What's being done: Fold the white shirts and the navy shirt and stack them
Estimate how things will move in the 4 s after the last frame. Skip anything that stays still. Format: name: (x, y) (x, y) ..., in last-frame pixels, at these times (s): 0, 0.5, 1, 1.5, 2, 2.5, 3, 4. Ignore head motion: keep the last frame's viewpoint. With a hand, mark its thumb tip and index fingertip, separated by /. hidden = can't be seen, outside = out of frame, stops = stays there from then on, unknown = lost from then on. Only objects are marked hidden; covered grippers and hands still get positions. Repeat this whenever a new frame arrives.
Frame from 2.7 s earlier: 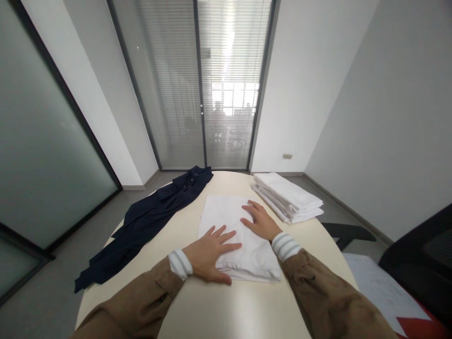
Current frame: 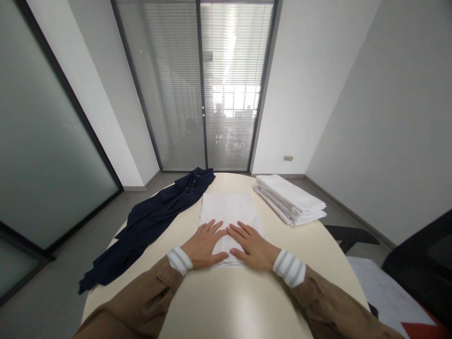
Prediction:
white shirt: (230, 220) (232, 236) (234, 250) (235, 252) (233, 253) (234, 253) (234, 253) (234, 234)
left hand: (226, 255)/(228, 232) (219, 230)/(219, 212) (223, 222)/(223, 209) (221, 222)/(220, 208) (219, 221)/(214, 209) (209, 211)/(203, 199) (209, 209)/(207, 201) (213, 214)/(212, 201)
right hand: (232, 253)/(227, 230) (242, 224)/(239, 209) (241, 219)/(240, 210) (239, 218)/(239, 206) (237, 217)/(239, 207) (254, 211)/(255, 204) (255, 208)/(256, 202) (255, 221)/(249, 206)

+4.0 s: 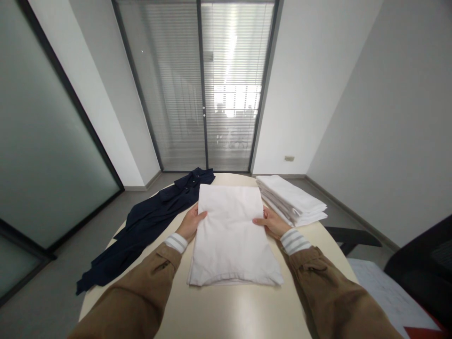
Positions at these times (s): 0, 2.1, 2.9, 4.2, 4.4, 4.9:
left hand: (211, 215)/(210, 202) (206, 214)/(199, 216) (229, 252)/(235, 229) (209, 221)/(208, 214) (211, 220)/(209, 215) (216, 221)/(213, 213)
right hand: (253, 222)/(248, 207) (254, 217)/(251, 213) (258, 207)/(252, 204) (256, 219)/(256, 212) (258, 213)/(259, 206) (262, 208)/(264, 199)

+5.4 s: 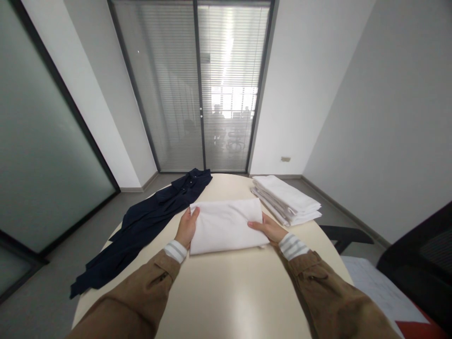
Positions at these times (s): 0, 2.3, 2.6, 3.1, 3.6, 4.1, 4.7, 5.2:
white shirt: (227, 226) (285, 188) (291, 188) stops
navy shirt: (147, 219) (147, 219) (147, 219) (147, 219) (152, 224) (184, 227) (206, 220) (211, 220)
left hand: (201, 207)/(201, 205) (208, 220)/(209, 217) (207, 219)/(209, 216) (192, 214)/(192, 204) (188, 215)/(183, 215) (233, 247)/(235, 236) (231, 251)/(233, 236) (231, 247)/(228, 238)
right hand: (249, 224)/(246, 212) (296, 190)/(315, 182) (269, 182)/(274, 173) (263, 195)/(261, 183) (248, 216)/(243, 206) (231, 233)/(221, 227) (247, 215)/(242, 209) (246, 220)/(239, 215)

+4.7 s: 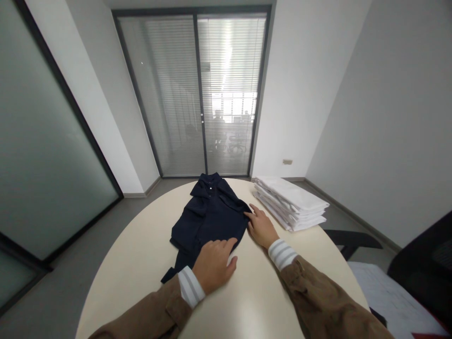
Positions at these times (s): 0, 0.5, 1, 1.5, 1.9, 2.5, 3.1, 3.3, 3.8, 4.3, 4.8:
navy shirt: (208, 226) (213, 226) (229, 236) (235, 237) (233, 237) (236, 238) (234, 238) (230, 239) (225, 244) (228, 238) (226, 245)
left hand: (234, 257)/(235, 242) (233, 253)/(229, 245) (227, 247)/(232, 244) (211, 240)/(214, 235) (208, 229)/(206, 230) (203, 255)/(206, 259) (199, 226)/(196, 228) (186, 213)/(184, 217) (165, 233)/(175, 234) (195, 245)/(202, 227) (193, 233)/(195, 222)
right hand: (249, 221)/(244, 214) (248, 225)/(241, 220) (256, 230)/(248, 215) (243, 235)/(242, 220) (246, 253)/(242, 223) (253, 250)/(248, 221) (256, 241)/(251, 225) (257, 238)/(252, 225) (270, 236)/(255, 225) (231, 291)/(222, 267) outside/(216, 272)

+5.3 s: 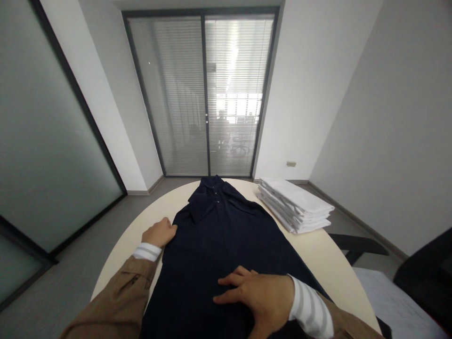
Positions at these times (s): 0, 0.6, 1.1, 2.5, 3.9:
left hand: (174, 225)/(171, 228) (173, 224)/(171, 215) (187, 212)/(186, 203) (202, 219)/(196, 207) (198, 218)/(197, 207)
right hand: outside/(211, 299) outside/(218, 269) outside/(212, 280) (239, 211)/(239, 208) (250, 206)/(249, 199)

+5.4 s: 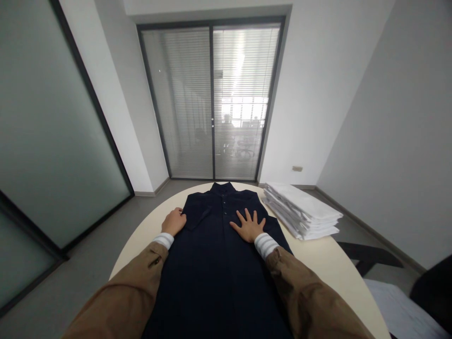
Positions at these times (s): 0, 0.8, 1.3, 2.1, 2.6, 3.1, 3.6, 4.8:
navy shirt: (226, 254) (226, 256) (226, 256) (226, 255) (226, 255) (226, 255) (227, 243) (229, 239)
left hand: (184, 215)/(184, 211) (182, 217)/(182, 213) (183, 217)/(183, 215) (183, 215)/(183, 214) (183, 214)/(183, 213) (183, 214)/(182, 212) (207, 234)/(209, 223) (218, 266)/(217, 265)

